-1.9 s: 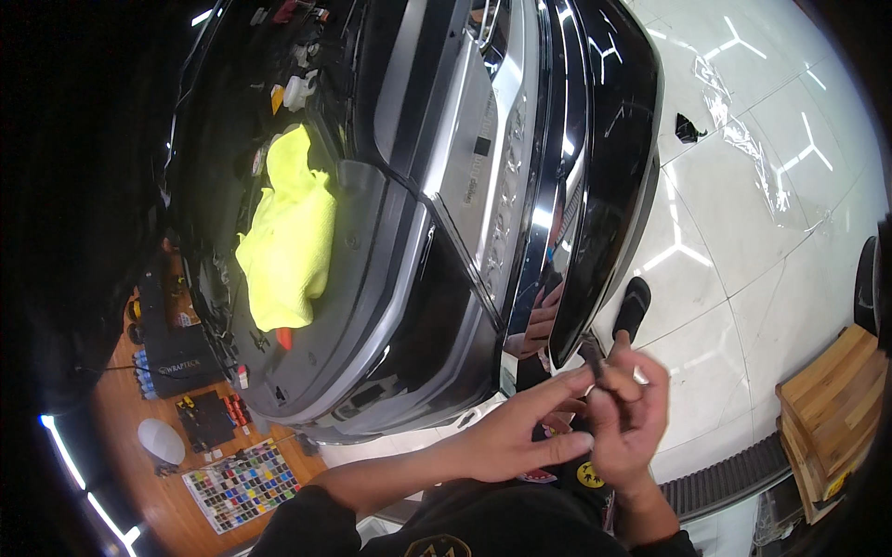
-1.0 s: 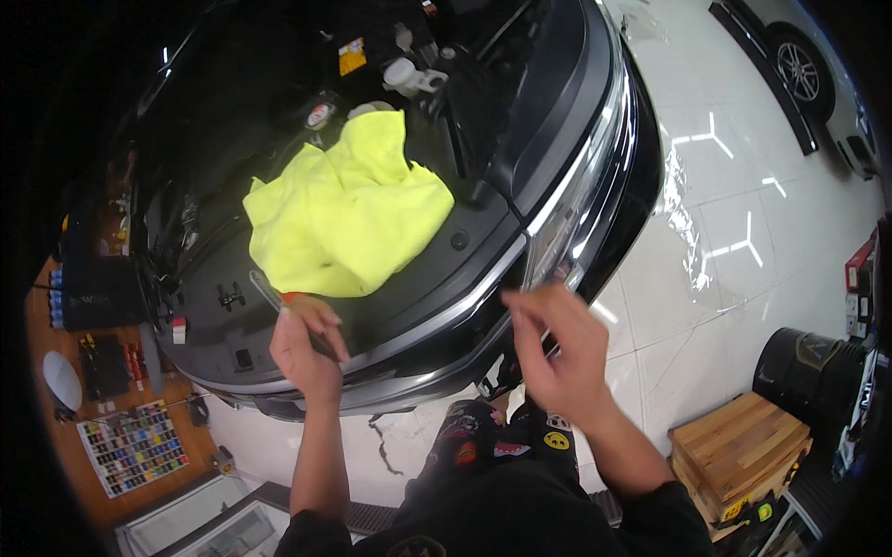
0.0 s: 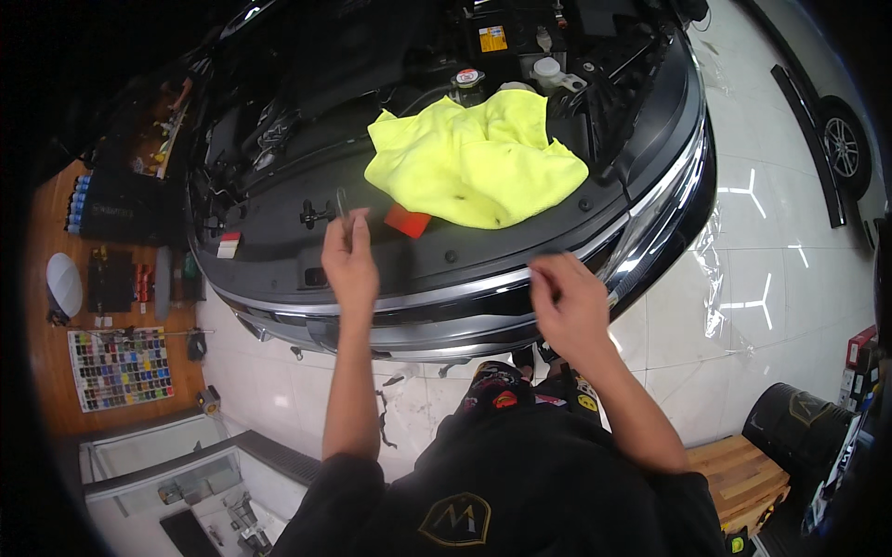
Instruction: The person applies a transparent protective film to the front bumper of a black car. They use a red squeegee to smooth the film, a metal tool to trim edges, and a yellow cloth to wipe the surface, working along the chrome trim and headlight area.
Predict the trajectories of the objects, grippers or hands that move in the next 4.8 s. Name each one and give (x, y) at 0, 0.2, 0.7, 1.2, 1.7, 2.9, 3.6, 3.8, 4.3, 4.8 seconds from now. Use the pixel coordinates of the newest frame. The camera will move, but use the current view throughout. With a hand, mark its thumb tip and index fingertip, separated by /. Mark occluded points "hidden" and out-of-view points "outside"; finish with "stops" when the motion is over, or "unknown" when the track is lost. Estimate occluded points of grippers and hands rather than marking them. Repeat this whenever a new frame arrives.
yellow microfiber cloth: (474, 162) (469, 152) (632, 182) (615, 344) (592, 300) (606, 303) (613, 291) (616, 288) (613, 319) (526, 334)
slim metal trimming knife: (343, 214) (339, 229) (340, 212) (383, 209) (383, 218) (378, 217) (374, 211) (377, 210) (369, 213) (400, 316)
left hand: (364, 218)/(370, 213) (358, 233)/(360, 231) (367, 213)/(366, 200) (397, 215)/(398, 202) (395, 225)/(398, 210) (387, 233)/(391, 206) (385, 227)/(392, 205) (387, 228)/(393, 204) (381, 223)/(381, 208) (443, 316)/(437, 299)
right hand: (539, 271)/(539, 259) (450, 220)/(449, 162) (809, 280)/(789, 263) (619, 330)/(620, 312) (595, 254)/(594, 255) (588, 278)/(596, 258) (597, 265)/(607, 243) (604, 258)/(610, 234) (616, 315)/(620, 295) (487, 374)/(483, 356)

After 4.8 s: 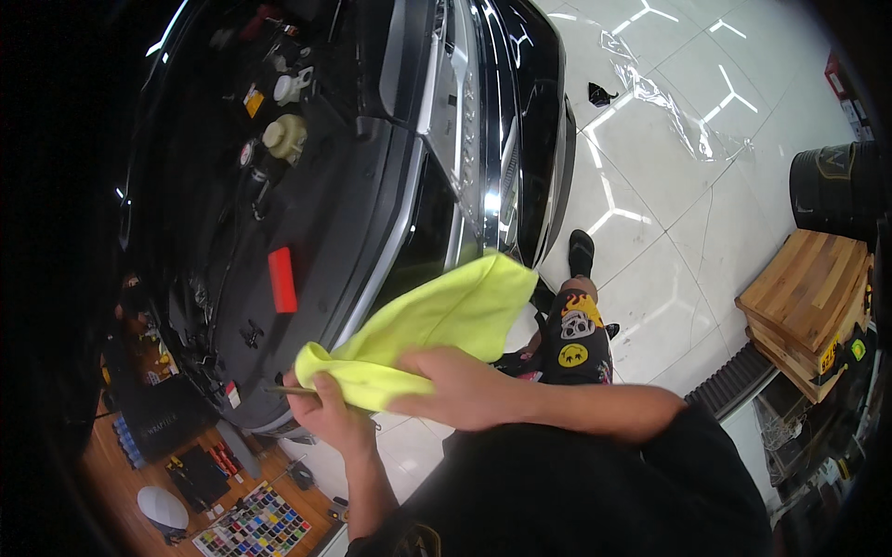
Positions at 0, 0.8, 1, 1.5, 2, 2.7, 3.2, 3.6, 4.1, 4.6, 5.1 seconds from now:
yellow microfiber cloth: (425, 327) (515, 223) (516, 218) (514, 214) (523, 219) (514, 201) (524, 210) (519, 206) (518, 202) (515, 199) (501, 182)
slim metal trimming knife: (295, 390) (440, 316) (428, 320) (423, 325) (417, 331) (419, 319) (431, 310) (437, 313) (436, 316) (433, 311) (429, 306)
left hand: (328, 367)/(325, 353) (453, 318)/(452, 300) (445, 324)/(441, 300) unknown
right hand: (386, 399)/(385, 380) (458, 244)/(453, 225) (464, 239)/(460, 222) (463, 230)/(457, 214) (471, 248)/(467, 226) (454, 227)/(448, 210) (473, 248)/(464, 238) (466, 242)/(455, 233) (466, 238)/(458, 227) (459, 236)/(450, 221) (437, 205)/(428, 192)

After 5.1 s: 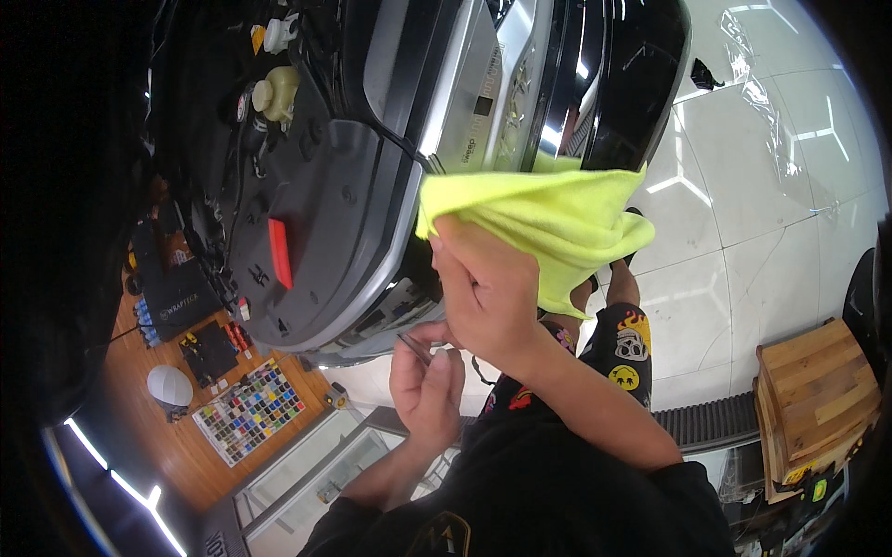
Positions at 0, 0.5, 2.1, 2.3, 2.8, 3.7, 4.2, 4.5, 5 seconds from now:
yellow microfiber cloth: (541, 223) (588, 236) (517, 281) (521, 277) (510, 257) (516, 323) (446, 355) (216, 196) (317, 171)
slim metal trimming knife: (415, 348) (401, 344) (275, 329) (273, 341) (291, 352) (379, 347) (612, 309) (536, 278) (463, 239)
left hand: (438, 358)/(440, 326) (424, 354)/(430, 326) (285, 322)/(297, 298) (291, 333)/(300, 310) (307, 350)/(309, 325) (393, 353)/(419, 339) (374, 367)/(366, 369) (221, 236)/(204, 245) (391, 211)/(342, 208)
right hand: (445, 239)/(437, 216) (553, 283)/(551, 269) (459, 286)/(461, 273) (458, 285)/(468, 265) (459, 263)/(466, 242) (464, 389)/(469, 370) (573, 336)/(558, 308) (551, 305)/(540, 254) (503, 281)/(497, 233)

